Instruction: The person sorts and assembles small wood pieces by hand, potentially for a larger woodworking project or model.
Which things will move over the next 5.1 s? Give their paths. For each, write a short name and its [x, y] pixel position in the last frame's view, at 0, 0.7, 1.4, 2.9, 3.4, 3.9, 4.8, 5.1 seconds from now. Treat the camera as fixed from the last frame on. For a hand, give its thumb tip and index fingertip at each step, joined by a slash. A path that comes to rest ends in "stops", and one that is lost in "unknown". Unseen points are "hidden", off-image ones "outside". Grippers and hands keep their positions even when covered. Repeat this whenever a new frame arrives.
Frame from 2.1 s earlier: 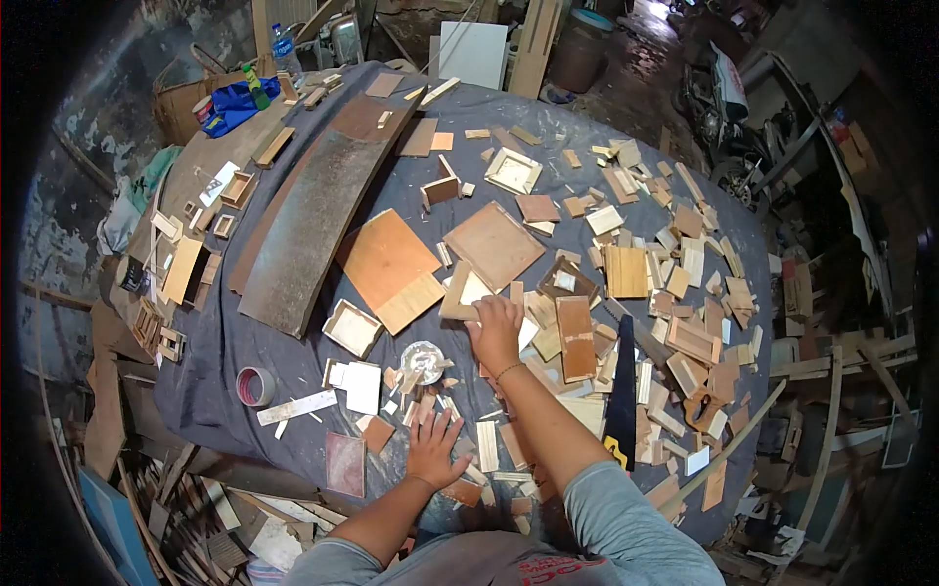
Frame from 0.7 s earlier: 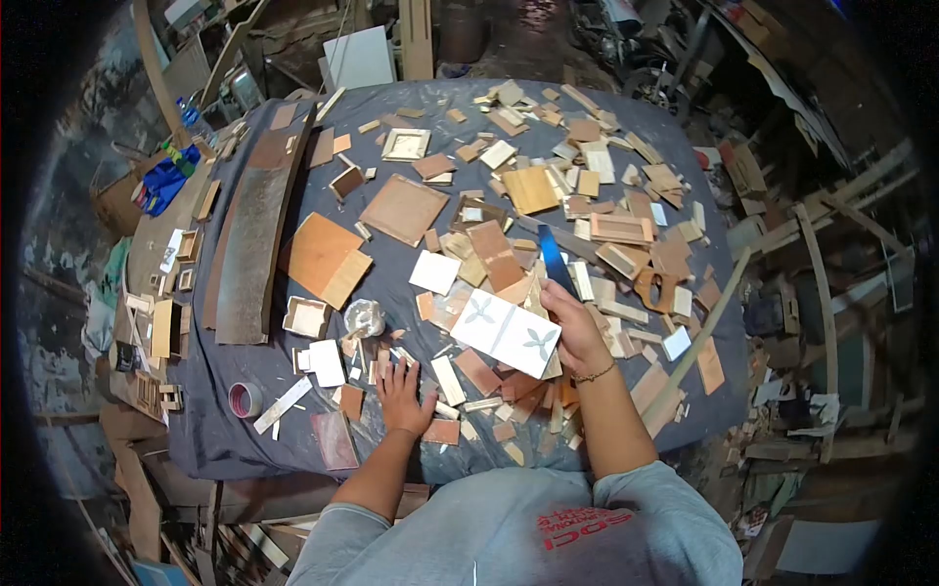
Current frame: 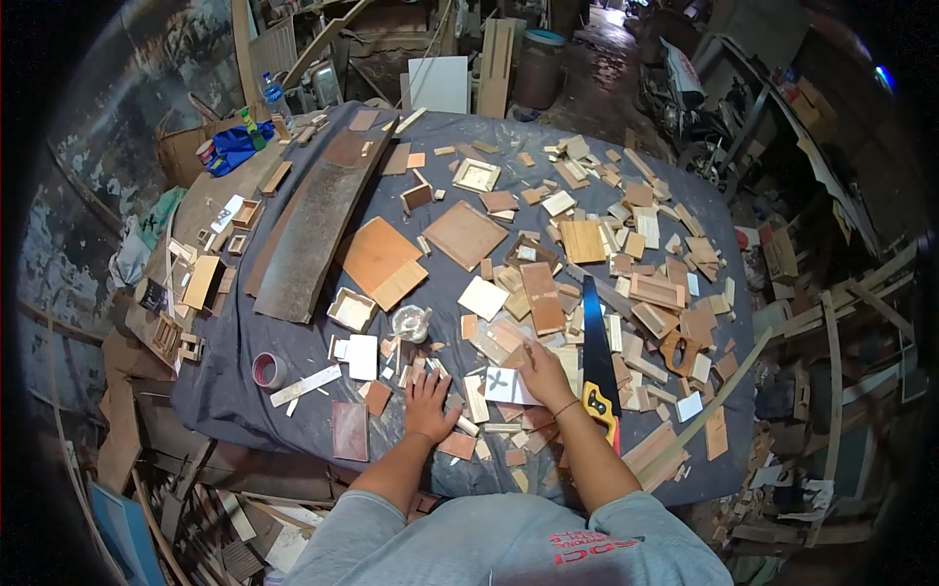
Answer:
white wooden piece with two X marks: [509, 384] [494, 368] [502, 367] stops
brown plywood corner piece: [417, 193] [417, 193] [416, 189] [443, 266] [549, 414] [540, 448] [522, 476] [523, 477]
right hand: [518, 364]/[520, 347] [497, 341]/[503, 336] [400, 212]/[404, 185] [472, 277]/[470, 258] [577, 429]/[588, 423] [549, 477]/[553, 452] [547, 493]/[540, 478] [549, 497]/[542, 480]

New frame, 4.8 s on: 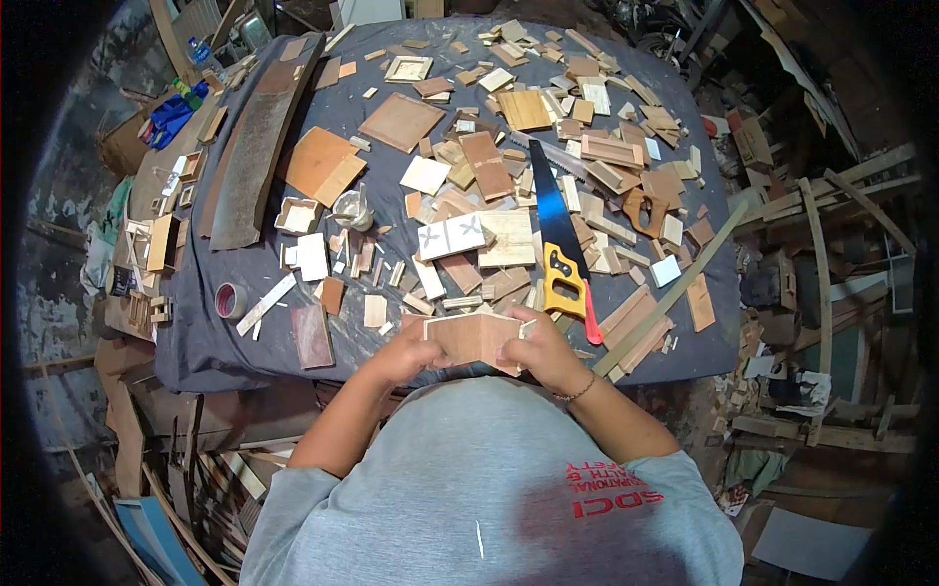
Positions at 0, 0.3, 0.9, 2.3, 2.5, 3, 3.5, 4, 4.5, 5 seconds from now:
brown plywood corner piece: [475, 337] [477, 338] [466, 321] [408, 320] [420, 320] [470, 331] [488, 334] [513, 306] [494, 329] [536, 336]
left hand: [440, 357]/[460, 334] [437, 363]/[457, 334] [452, 321]/[452, 291] [364, 289]/[399, 289] [387, 288]/[415, 293] [401, 290]/[452, 300] [481, 337]/[474, 326] [524, 332]/[508, 321] [488, 321]/[483, 309] [539, 336]/[524, 321]
right hand: [503, 350]/[494, 335] [505, 355]/[497, 337] [502, 314]/[492, 300] [532, 292]/[524, 291] [543, 279]/[546, 264] [495, 327]/[499, 292] [538, 296]/[527, 290] [530, 326]/[544, 329] [556, 312]/[559, 301] [560, 347]/[554, 300]

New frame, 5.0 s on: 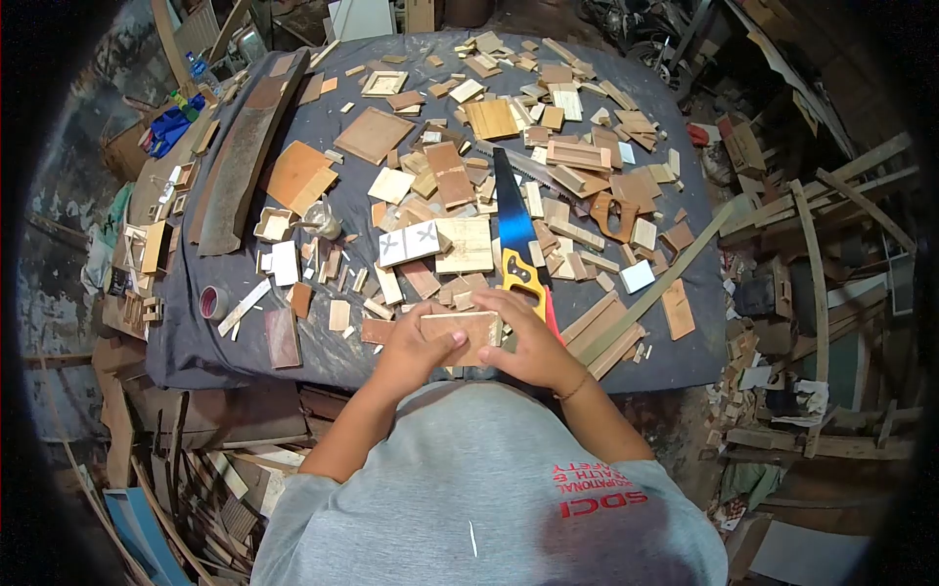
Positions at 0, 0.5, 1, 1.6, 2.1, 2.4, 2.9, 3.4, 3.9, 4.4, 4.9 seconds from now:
brown plywood corner piece: [461, 335] [449, 338] [454, 350] [454, 366] [442, 346] [409, 338] [407, 336] [419, 344] [440, 358] [477, 366] [560, 349]
brown plywood panel: hidden hidden hidden hidden hidden [486, 310] [519, 329] [521, 338] [526, 390] [555, 369] [583, 356]
left hand: [464, 335]/[452, 321] [433, 332]/[435, 317] [433, 322]/[436, 335] [430, 323]/[432, 347] [397, 288]/[419, 333] [363, 275]/[405, 330] [380, 272]/[412, 307] [403, 300]/[435, 302] [445, 377]/[471, 340] [485, 359]/[500, 341] [576, 313]/[580, 322]
right hand: [487, 347]/[478, 298] [466, 380]/[469, 297] [437, 385]/[447, 321] [439, 323]/[429, 312] [422, 286]/[426, 297] [475, 235]/[461, 259] [515, 266]/[488, 293] [536, 281]/[500, 303] [525, 355]/[523, 361] [575, 327]/[566, 341] [623, 336]/[617, 330]

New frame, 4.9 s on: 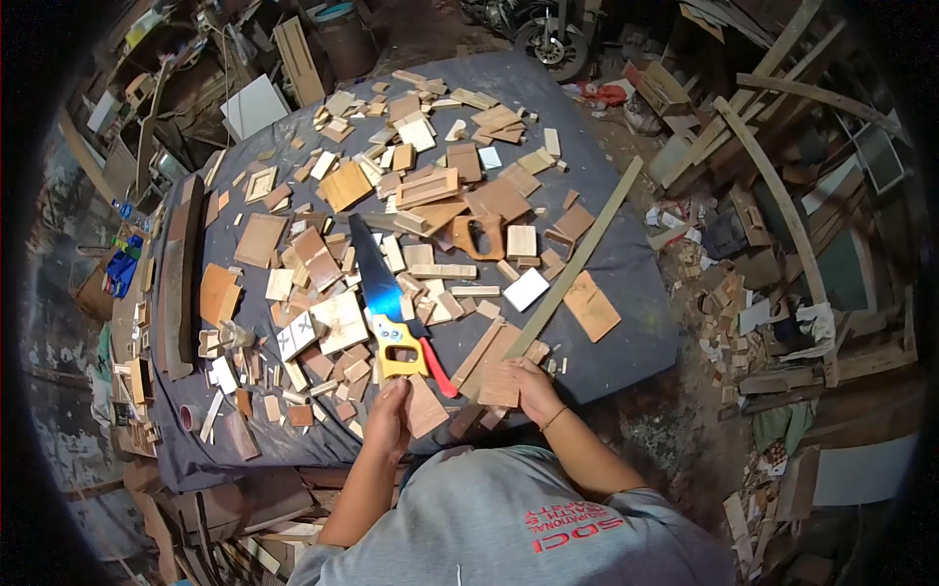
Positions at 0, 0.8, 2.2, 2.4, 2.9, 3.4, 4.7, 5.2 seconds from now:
brown plywood corner piece: [421, 406] [477, 373] [405, 329] [426, 325] [432, 337] [432, 337] hidden hidden
brown plywood panel: [500, 385] [489, 367] [492, 370] [492, 370] [492, 370] [492, 370] hidden hidden
small tan wood tile: hidden hidden [558, 235] [555, 235] [482, 323] [421, 385] [257, 398] [237, 382]
small brown wood tile: hidden hidden hidden hidden hidden [471, 348] [273, 374] [241, 374]
left hand: [401, 377]/[409, 383] [469, 359]/[470, 361] [376, 317]/[392, 313] [396, 324]/[385, 317] [431, 359]/[439, 352] [413, 382]/[414, 382] [260, 399]/[256, 399] [233, 380]/[240, 378]
right hand: [506, 367]/[502, 360] [494, 354]/[488, 350] [559, 250]/[557, 250] [547, 255]/[556, 248] [489, 332]/[485, 312] [468, 356]/[453, 340] [266, 383]/[268, 380] [242, 378]/[241, 371]

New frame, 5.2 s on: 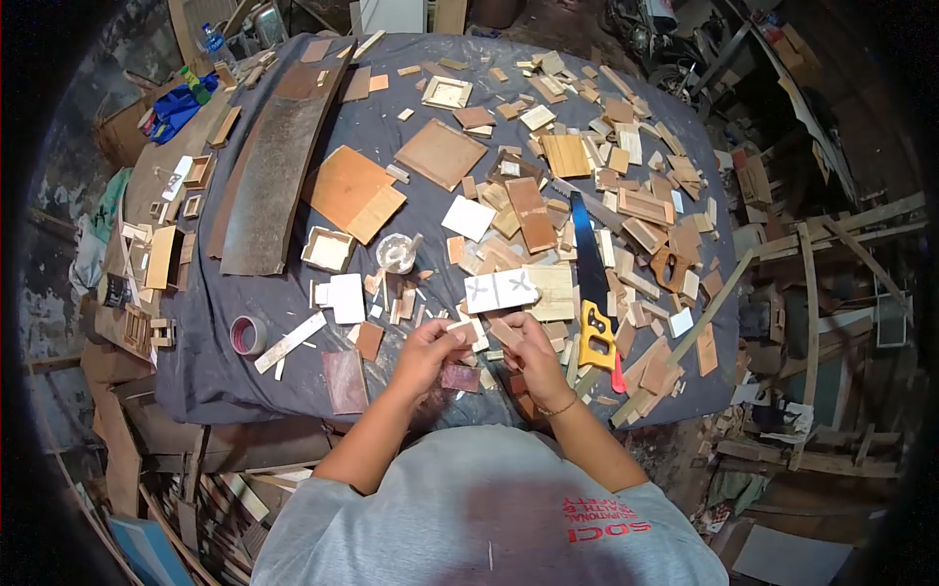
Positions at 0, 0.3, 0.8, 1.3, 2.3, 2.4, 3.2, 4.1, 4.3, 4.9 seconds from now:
small tan wood tile: [462, 335] [471, 337] [463, 365] [456, 376] [452, 379] [452, 381] [479, 417] [471, 394] [477, 393] [500, 402]
small brown wood tile: [503, 333] [494, 330] [487, 366] [486, 376] [497, 374] [496, 376] [500, 417] [545, 416] [541, 414] [519, 406]
left hand: [461, 332]/[464, 330] [466, 333]/[467, 329] [465, 365]/[461, 357] [457, 379]/[453, 369] [462, 371]/[467, 369] [467, 376]/[469, 373] [488, 435]/[481, 427] [458, 388]/[462, 368] [472, 405]/[489, 382] [498, 408]/[505, 400]
right hand: [508, 339]/[501, 329] [494, 339]/[498, 330] [489, 366]/[492, 366] [489, 370]/[489, 372] [500, 376]/[490, 376] [498, 378]/[490, 377] [504, 419]/[505, 427] [558, 412]/[541, 417] [554, 411]/[535, 413] [522, 421]/[517, 400]

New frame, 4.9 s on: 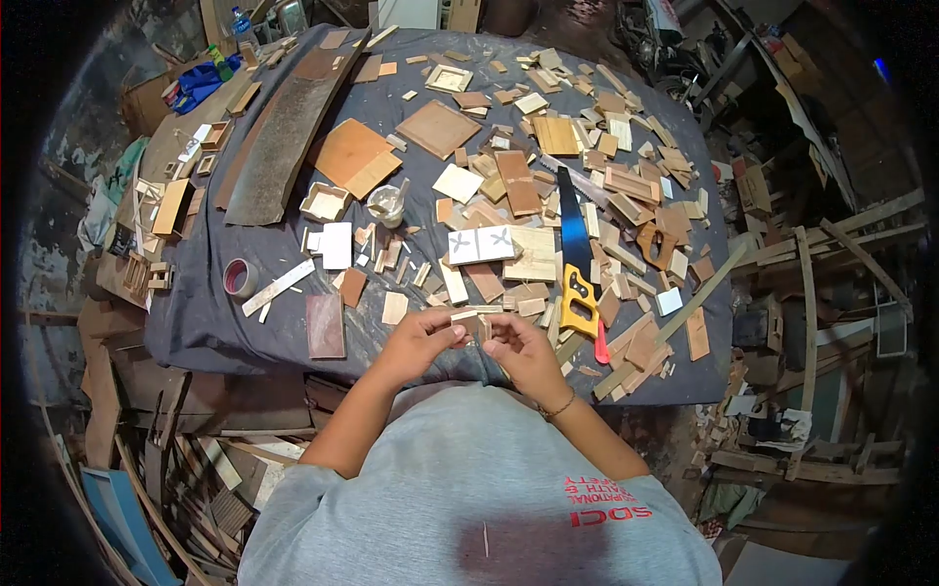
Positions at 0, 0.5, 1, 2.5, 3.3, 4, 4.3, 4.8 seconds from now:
small tan wood tile: [465, 322] [438, 336] [443, 320] [465, 309] [414, 309] [436, 321] [431, 317] [443, 325]
small brown wood tile: [484, 330] [468, 338] [477, 330] [488, 316] [502, 334] [503, 335] [503, 328] [488, 352]
left hand: [462, 327]/[471, 324] [452, 343]/[462, 329] [439, 314]/[458, 304] [458, 312]/[461, 299] [419, 317]/[415, 296] [435, 329]/[435, 314] [431, 331]/[428, 311] [439, 342]/[443, 316]
right hand: [487, 346]/[483, 324] [476, 346]/[466, 329] [480, 335]/[479, 329] [497, 328]/[492, 317] [508, 347]/[511, 335] [505, 347]/[507, 340] [501, 338]/[499, 332] [488, 357]/[485, 358]

